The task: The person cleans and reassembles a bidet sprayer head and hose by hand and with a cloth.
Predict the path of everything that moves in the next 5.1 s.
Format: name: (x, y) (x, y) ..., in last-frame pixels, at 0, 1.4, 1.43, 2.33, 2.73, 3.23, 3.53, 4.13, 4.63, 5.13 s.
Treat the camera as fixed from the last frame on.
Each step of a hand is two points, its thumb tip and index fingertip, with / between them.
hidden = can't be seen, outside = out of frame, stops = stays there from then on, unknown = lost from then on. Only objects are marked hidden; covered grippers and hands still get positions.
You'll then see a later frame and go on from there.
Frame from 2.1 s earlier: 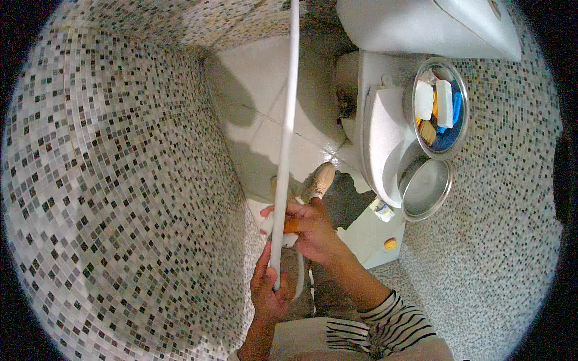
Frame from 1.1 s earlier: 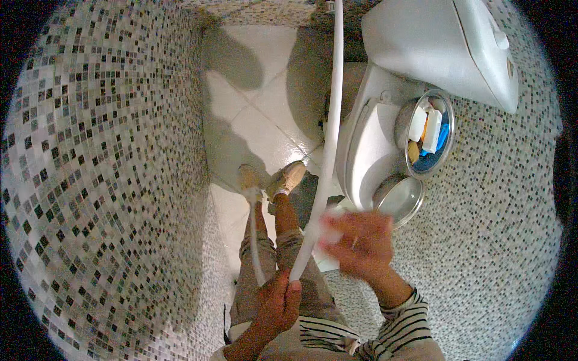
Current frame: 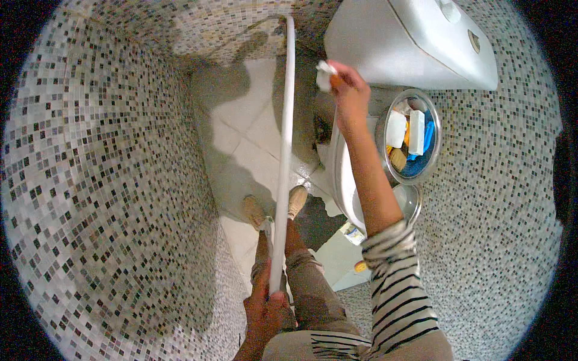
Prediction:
white bidet hose with sprayer head: (277, 257) outside outside (118, 91) (115, 109) (105, 112) (113, 116) (118, 126) (116, 130) (122, 114)
small white cleaning cloth: (324, 76) (381, 219) (380, 218) (377, 209) (377, 209) (380, 211) (379, 214) (384, 213) (389, 214) hidden
left hand: (282, 289)/(268, 268) (210, 23)/(174, 37) (200, 20)/(169, 43) (76, 146)/(94, 187) (80, 161)/(98, 197) (72, 158)/(92, 193) (79, 166)/(101, 200) (88, 179)/(112, 210) (85, 187)/(113, 201) (89, 182)/(117, 190)
right hand: (333, 77)/(332, 63) (376, 224)/(384, 213) (376, 224)/(385, 212) (375, 218)/(384, 205) (374, 217)/(382, 204) (382, 210)/(387, 203) (385, 212)/(387, 207) (379, 213)/(385, 205) (386, 214)/(394, 208) (393, 214)/(395, 211)

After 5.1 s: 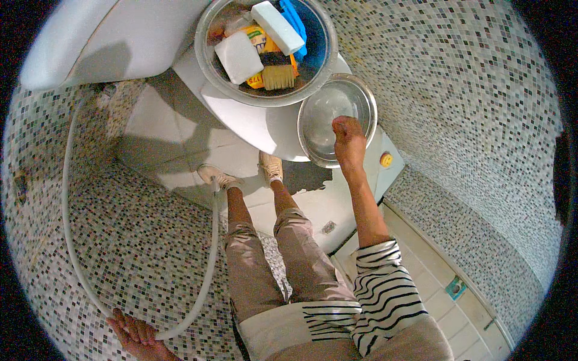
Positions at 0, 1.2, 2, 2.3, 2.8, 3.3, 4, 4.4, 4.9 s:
white bidet hose with sprayer head: (88, 289) (157, 272) (158, 254) (168, 258) (188, 255) (179, 262) (162, 258) (156, 261) (162, 263)
small white cleaning cloth: hidden (121, 198) (118, 110) (118, 87) (127, 67) (116, 76) (112, 98) (113, 123) (121, 189)
left hand: (109, 323)/(117, 316) (174, 297)/(187, 296) (192, 294)/(200, 294) (212, 295)/(214, 300) (214, 295)/(221, 296) (214, 297)/(219, 294) (214, 295)/(214, 299) (191, 293)/(201, 293) (185, 290)/(200, 290)
right hand: (337, 126)/(337, 122) (120, 194)/(114, 193) (112, 91)/(108, 102) (113, 66)/(110, 76) (131, 56)/(127, 63) (122, 68)/(119, 71) (107, 87)/(106, 91) (105, 110)/(109, 113) (113, 174)/(119, 172)

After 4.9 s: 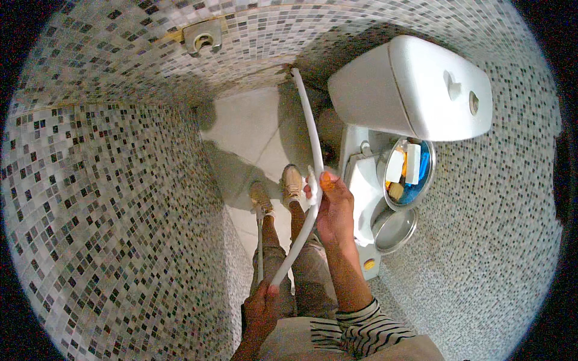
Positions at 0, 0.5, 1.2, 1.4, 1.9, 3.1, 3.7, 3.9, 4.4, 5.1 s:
white bidet hose with sprayer head: (291, 257) (295, 274) (275, 285) (289, 289) (222, 307) (153, 313) (189, 316) (198, 325) (203, 312) (190, 286)
small white cleaning cloth: (312, 186) (325, 225) (338, 270) (375, 255) (381, 237) (383, 230) (393, 226) (389, 222) (386, 218) (384, 232)
left hand: (274, 286)/(272, 290) (287, 291)/(281, 292) (290, 312)/(287, 314) (278, 324)/(297, 327) (199, 357)/outside outside/(183, 316) outside/(188, 296) outside/(192, 304) (214, 359)/(199, 301) (198, 347)/(178, 305)
right hand: (326, 175)/(319, 174) (308, 248)/(309, 241) (347, 269)/(354, 266) (384, 251)/(385, 250) (379, 241)/(386, 231) (384, 229)/(390, 221) (393, 223)/(398, 219) (386, 224)/(392, 215) (385, 221)/(390, 218) (385, 225)/(386, 220)

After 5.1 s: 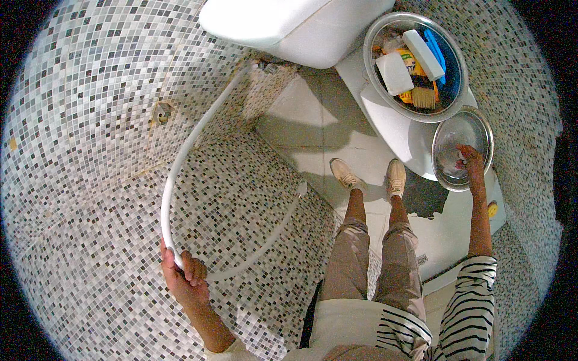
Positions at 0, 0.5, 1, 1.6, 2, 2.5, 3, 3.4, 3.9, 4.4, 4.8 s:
white bidet hose with sprayer head: (165, 224) (178, 230) (210, 236) (286, 234) (304, 232) (275, 210) (278, 212) (284, 211) (283, 209) (298, 215) (317, 211)
small white cleaning cloth: (461, 159) (451, 149) (437, 135) (270, 70) (262, 72) (254, 75) (263, 68) (270, 63) (252, 70) (263, 80) (247, 70)
left hand: (162, 254)/(165, 236) (176, 259)/(178, 244) (206, 260)/(223, 252) (277, 274)/(284, 278) (294, 266)/(299, 273) (298, 266)/(304, 271) (304, 266)/(309, 270) (306, 265)/(311, 269) (315, 258)/(321, 261) (327, 255)/(333, 256) (362, 262)/(366, 261)
right hand: (458, 150)/(456, 142) (465, 146)/(465, 143) (434, 141)/(432, 128) (270, 73)/(271, 64) (264, 67)/(262, 64) (261, 74)/(253, 72) (263, 70)/(259, 70) (271, 67)/(272, 67) (257, 75)/(252, 72) (270, 79)/(265, 77) (253, 67)/(247, 65)

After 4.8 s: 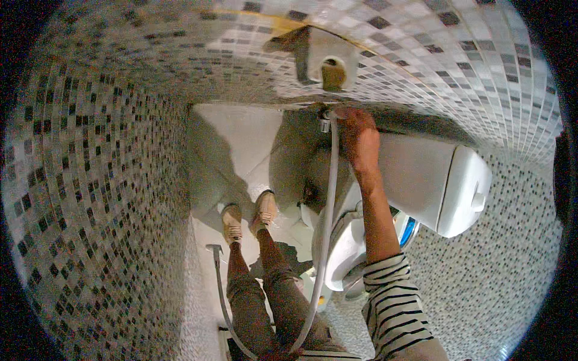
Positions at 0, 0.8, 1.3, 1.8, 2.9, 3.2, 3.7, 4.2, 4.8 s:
white bidet hose with sprayer head: (312, 314) (310, 312) (308, 311) (303, 313) (293, 316) (287, 318) (273, 307) (276, 309) (280, 310)
small white cleaning cloth: (333, 115) (336, 107) (344, 129) (333, 109) (324, 125) (324, 140) (277, 283) (330, 141) (322, 119)
left hand: (284, 339)/(280, 336) (297, 348)/(294, 342) (291, 351)/(291, 341) (297, 349)/(287, 339) (288, 346)/(277, 340) (284, 345)/(275, 341) (270, 340)/(262, 336) (263, 339)/(256, 340) (266, 342)/(259, 345)
right hand: (344, 124)/(342, 114) (342, 110)/(343, 107) (349, 128)/(343, 123) (336, 120)/(336, 113) (331, 125)/(332, 120) (329, 150)/(328, 142) (283, 292)/(281, 285) (336, 136)/(328, 131) (335, 114)/(319, 117)

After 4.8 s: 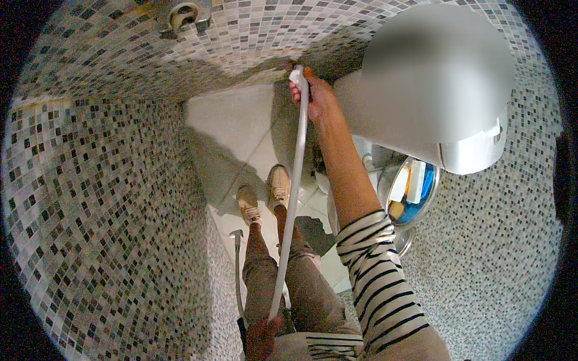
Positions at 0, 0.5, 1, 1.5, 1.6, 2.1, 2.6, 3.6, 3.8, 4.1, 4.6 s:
white bidet hose with sprayer head: (279, 284) (283, 294) (284, 298) (277, 284) (278, 290) (283, 314) (278, 353) hidden hidden hidden (188, 315)
small white cleaning cloth: (295, 76) (308, 163) hidden hidden hidden hidden (322, 324) hidden hidden hidden hidden
left hand: (279, 321)/(274, 326) (276, 320)/(274, 324) (274, 323)/(273, 322) (278, 322)/(275, 329) (280, 323)/(282, 327) (283, 337)/(279, 325) outside/(294, 360) unknown
right hand: (306, 68)/(291, 75) (321, 146)/(311, 156) (299, 241)/(300, 243) (286, 301)/(293, 295) (287, 308)/(293, 302) (302, 344)/(305, 337) (316, 335)/(316, 331) outside outside outside (317, 360)/(318, 348)

